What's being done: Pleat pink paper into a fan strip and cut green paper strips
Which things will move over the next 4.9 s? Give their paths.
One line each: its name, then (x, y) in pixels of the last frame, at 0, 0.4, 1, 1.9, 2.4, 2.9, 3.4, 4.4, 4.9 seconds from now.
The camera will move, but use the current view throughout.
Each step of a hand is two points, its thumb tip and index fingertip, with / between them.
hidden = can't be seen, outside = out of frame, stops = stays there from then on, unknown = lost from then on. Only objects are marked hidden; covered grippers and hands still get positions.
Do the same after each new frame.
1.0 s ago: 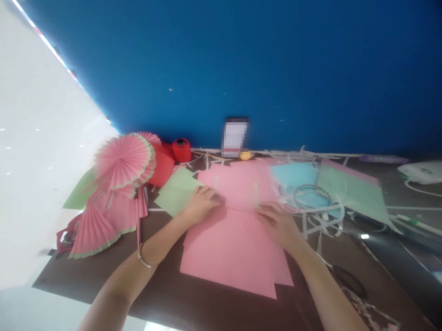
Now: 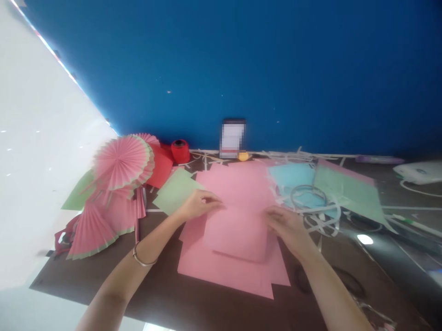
pink paper sheet with green trim: (237, 230) (235, 211) (235, 216) (234, 220) (234, 220) (235, 221) (236, 222) (235, 226) (235, 227)
left hand: (222, 205)/(222, 206) (214, 203)/(219, 204) (207, 208)/(212, 211) (219, 202)/(219, 204) (221, 205)/(221, 203) (220, 204)/(218, 204) (219, 205)/(219, 205) (217, 207)/(219, 209) (217, 209)/(217, 210)
right hand: (261, 213)/(261, 217) (255, 212)/(251, 214) (255, 221)/(251, 222) (254, 212)/(253, 211) (255, 214)/(252, 213) (254, 214)/(254, 216) (254, 214)/(255, 216) (254, 217)/(253, 219) (254, 218)/(256, 223)

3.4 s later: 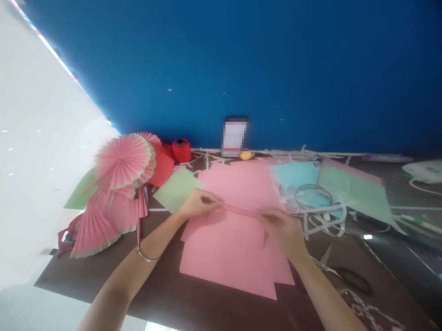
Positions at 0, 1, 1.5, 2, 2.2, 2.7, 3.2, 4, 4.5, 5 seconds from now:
pink paper sheet with green trim: (238, 222) (237, 226) (238, 227) (238, 228) (239, 227) (238, 230) (236, 231) (241, 222) (242, 199) (239, 203)
left hand: (221, 205)/(221, 205) (220, 207)/(221, 208) (219, 208)/(219, 210) (220, 206)/(209, 200) (223, 209)/(221, 203) (229, 212)/(232, 211) (229, 212)/(228, 210) (222, 200)/(221, 195) (215, 203)/(221, 201) (222, 208)/(228, 208)
right hand: (257, 214)/(258, 216) (257, 217)/(256, 219) (256, 218)/(259, 223) (256, 215)/(259, 217) (257, 214)/(266, 211) (255, 214)/(260, 212) (256, 213)/(257, 206) (265, 209)/(266, 205) (267, 217)/(259, 215) (255, 221)/(243, 217)

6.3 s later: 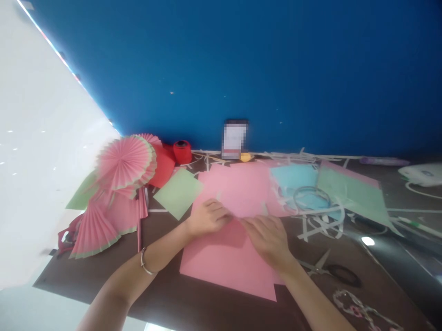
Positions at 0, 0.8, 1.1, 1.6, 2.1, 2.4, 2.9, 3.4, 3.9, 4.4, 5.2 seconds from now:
left hand: (229, 215)/(229, 218) (225, 212)/(217, 215) (223, 210)/(214, 214) (222, 206)/(212, 209) (222, 207)/(212, 208) (220, 207)/(216, 207) (221, 207)/(214, 209) (219, 208)/(228, 206) (222, 213)/(229, 217) (216, 214)/(227, 207) (215, 208)/(217, 207)
right hand: (250, 224)/(239, 221) (246, 218)/(248, 225) (248, 215)/(252, 223) (252, 212)/(255, 220) (252, 216)/(259, 225) (252, 217)/(255, 224) (252, 217)/(254, 223) (252, 217)/(257, 225) (232, 233)/(228, 212) (239, 222)/(235, 203) (258, 219)/(249, 207)

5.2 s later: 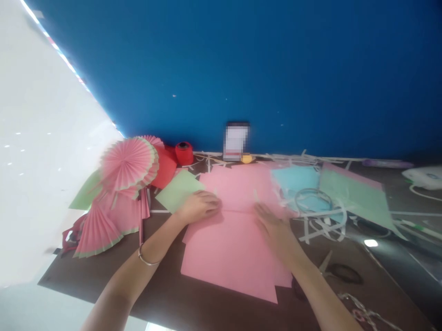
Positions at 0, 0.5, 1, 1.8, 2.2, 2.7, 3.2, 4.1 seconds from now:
pink paper sheet with green trim: (236, 202) (240, 203) (239, 211) (238, 214) (237, 216) stops
left hand: (217, 209)/(219, 208) (218, 200)/(219, 203) (217, 203)/(217, 203) (212, 204)/(216, 208) (216, 209)/(216, 211) (222, 207)/(221, 199) (222, 204)/(220, 204) (220, 206)/(221, 207)
right hand: (259, 220)/(250, 209) (264, 215)/(259, 214) (261, 214)/(256, 216) (262, 220)/(258, 224) (256, 217)/(255, 218) stops

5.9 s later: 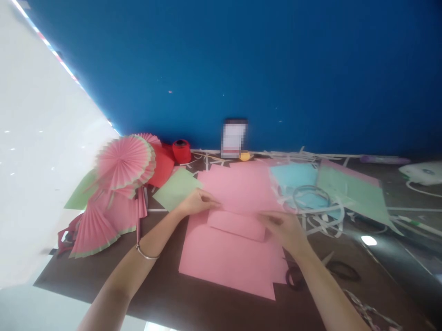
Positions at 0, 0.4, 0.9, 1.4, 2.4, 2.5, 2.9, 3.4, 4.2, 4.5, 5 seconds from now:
pink paper sheet with green trim: (237, 223) (238, 224) (237, 221) (237, 206) (235, 204) (235, 203) stops
left hand: (222, 208)/(221, 205) (220, 201)/(221, 200) (220, 206)/(221, 201) (217, 207)/(221, 210) (215, 200)/(207, 206) (213, 198)/(206, 205) (218, 198)/(216, 203) (217, 199)/(213, 205) (217, 201)/(213, 205) (215, 202)/(222, 198) (221, 206)/(227, 207)
right hand: (257, 215)/(255, 215) (256, 214)/(255, 215) (258, 214)/(254, 211) (260, 218)/(250, 217) (253, 211)/(253, 215) (254, 210)/(254, 215) (254, 210)/(255, 215) (255, 209)/(255, 214) (253, 208)/(255, 215) (254, 210)/(253, 211) (255, 220)/(233, 209)

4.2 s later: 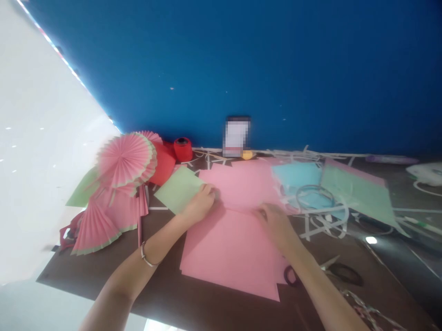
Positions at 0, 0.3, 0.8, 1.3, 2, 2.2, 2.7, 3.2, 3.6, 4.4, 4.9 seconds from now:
pink paper sheet with green trim: (240, 202) (241, 203) (240, 202) (241, 202) (241, 201) (239, 201) (241, 212) (240, 206) (240, 210) stops
left hand: (218, 200)/(214, 204) (217, 201)/(224, 197) (223, 205)/(229, 206) (227, 215)/(235, 204) (221, 209)/(229, 203) (211, 202)/(224, 202) (222, 197)/(224, 197) (217, 202)/(225, 203) (215, 202)/(224, 202) (221, 205)/(221, 209) (224, 206)/(225, 205)
right hand: (255, 208)/(257, 214) (256, 209)/(255, 210) (257, 220)/(235, 208) (238, 218)/(236, 201) (257, 218)/(255, 204) (266, 217)/(255, 208) (266, 208)/(261, 208) (262, 211)/(258, 213) (266, 216)/(260, 221) (257, 213)/(256, 218) (260, 215)/(256, 217)

